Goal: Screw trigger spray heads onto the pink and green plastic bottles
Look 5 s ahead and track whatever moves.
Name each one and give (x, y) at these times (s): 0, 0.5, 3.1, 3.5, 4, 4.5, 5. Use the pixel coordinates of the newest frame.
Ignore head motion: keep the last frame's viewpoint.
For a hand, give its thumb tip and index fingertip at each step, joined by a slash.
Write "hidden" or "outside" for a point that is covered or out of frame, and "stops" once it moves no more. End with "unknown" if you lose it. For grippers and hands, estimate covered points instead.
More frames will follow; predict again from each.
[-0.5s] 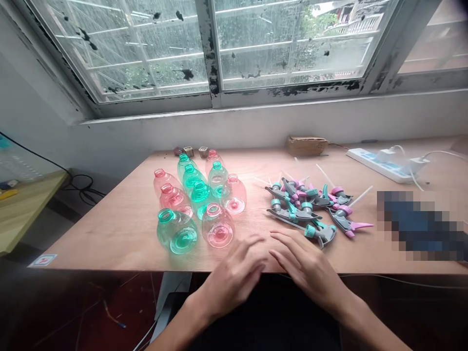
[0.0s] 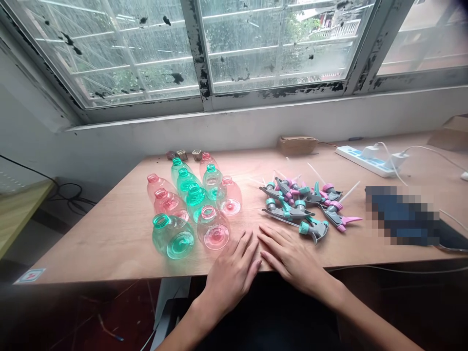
pink plastic bottle: (214, 228) (214, 228) (214, 228) (214, 228) (248, 224) stops
pink and grey trigger spray head: hidden hidden hidden hidden (287, 187) (353, 201) (361, 202)
left hand: (258, 260)/(261, 238) (219, 247)/(200, 233) unknown
right hand: (265, 252)/(255, 234) (265, 251)/(258, 230) (276, 197)/(270, 185) (276, 195)/(273, 187) (281, 186)/(279, 172) (360, 199)/(350, 187) (372, 197)/(363, 184)

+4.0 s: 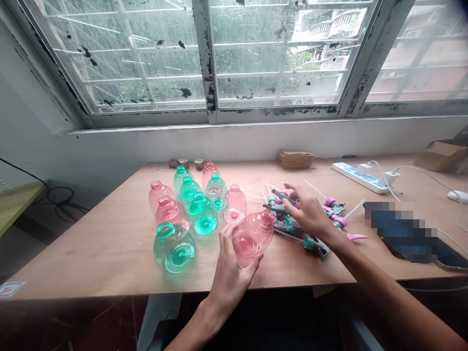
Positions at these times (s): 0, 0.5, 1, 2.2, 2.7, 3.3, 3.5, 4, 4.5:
pink plastic bottle: (252, 236) (248, 232) (249, 234) (258, 243) (259, 241) (257, 252) (258, 250) (257, 257) (232, 233)
pink and grey trigger spray head: (291, 199) (357, 215) (365, 216) (301, 251) (303, 249) (301, 257) (303, 252) (300, 258) (344, 221)
left hand: (259, 252)/(239, 223) (249, 248)/(235, 217) (247, 249)/(238, 219) (258, 260)/(237, 217) (255, 258)/(237, 220) (241, 252)/(234, 217) (251, 263)/(238, 221) (242, 262)/(230, 219) unknown
right hand: (286, 198)/(282, 184) (364, 213)/(353, 202) (376, 212)/(366, 199) (286, 252)/(285, 244) (287, 249)/(286, 243) (285, 264)/(285, 250) (287, 257)/(285, 246) (286, 266)/(284, 251) (297, 243)/(296, 214)

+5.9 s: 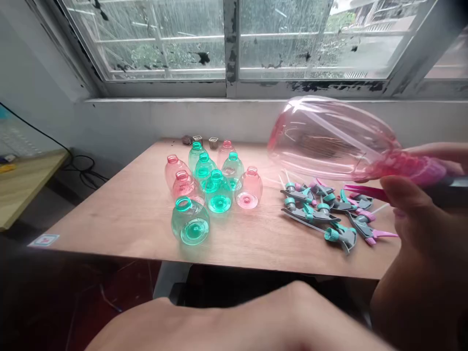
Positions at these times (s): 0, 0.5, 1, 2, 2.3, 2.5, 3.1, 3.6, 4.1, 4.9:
pink plastic bottle: (333, 139) (323, 149) (314, 157) (271, 228) (271, 228) (273, 224) (268, 226) stops
pink and grey trigger spray head: (439, 177) (428, 181) (418, 184) (322, 238) (323, 235) stops

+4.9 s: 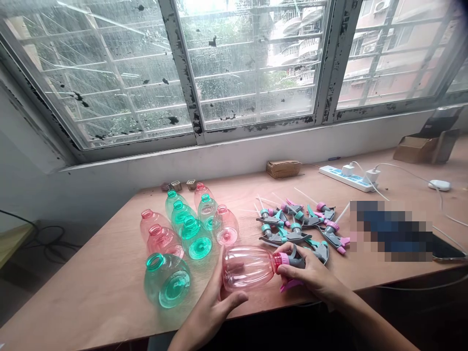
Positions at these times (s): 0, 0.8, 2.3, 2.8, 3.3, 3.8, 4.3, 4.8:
left hand: (242, 287)/(225, 245) (247, 290)/(224, 239) (251, 299)/(225, 240) (249, 298)/(226, 242) (246, 292)/(222, 239) (242, 288)/(223, 241) (244, 290)/(225, 241) (248, 294)/(225, 241)

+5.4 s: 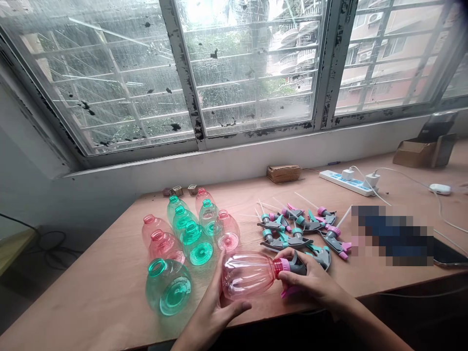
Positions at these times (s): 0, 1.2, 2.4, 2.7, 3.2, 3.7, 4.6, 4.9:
left hand: (248, 299)/(225, 247) (240, 291)/(221, 247) (242, 290)/(225, 250) (248, 296)/(224, 244) stops

